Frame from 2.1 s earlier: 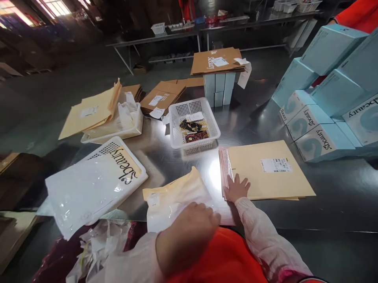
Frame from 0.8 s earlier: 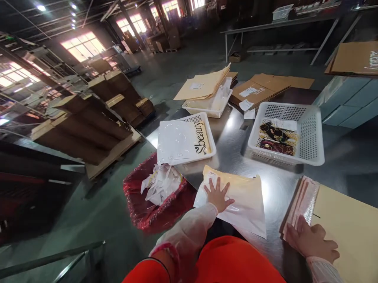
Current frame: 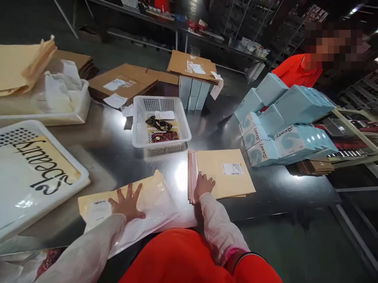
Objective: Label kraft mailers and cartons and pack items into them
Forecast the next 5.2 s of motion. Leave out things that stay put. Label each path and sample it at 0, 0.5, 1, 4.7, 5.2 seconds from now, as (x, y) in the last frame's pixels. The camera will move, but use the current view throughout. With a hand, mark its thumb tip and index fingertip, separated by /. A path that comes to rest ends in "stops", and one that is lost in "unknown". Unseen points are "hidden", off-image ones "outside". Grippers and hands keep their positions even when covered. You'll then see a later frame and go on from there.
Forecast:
kraft mailer with shipping label: (222, 173) (222, 173) (221, 170) (134, 192) (130, 205)
right hand: (202, 184)/(200, 175) (203, 184)/(200, 177) (204, 180)/(205, 171) (136, 163)/(146, 164) unknown

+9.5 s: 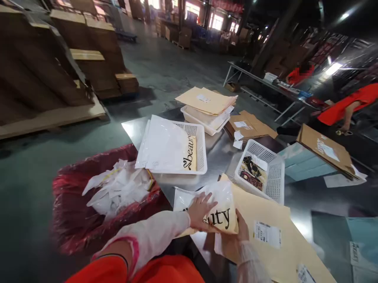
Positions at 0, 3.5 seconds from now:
kraft mailer with shipping label: (307, 263) (217, 238)
left hand: (205, 224)/(215, 202) (205, 192)/(205, 192)
right hand: (232, 213)/(232, 210) (258, 235)/(255, 229)

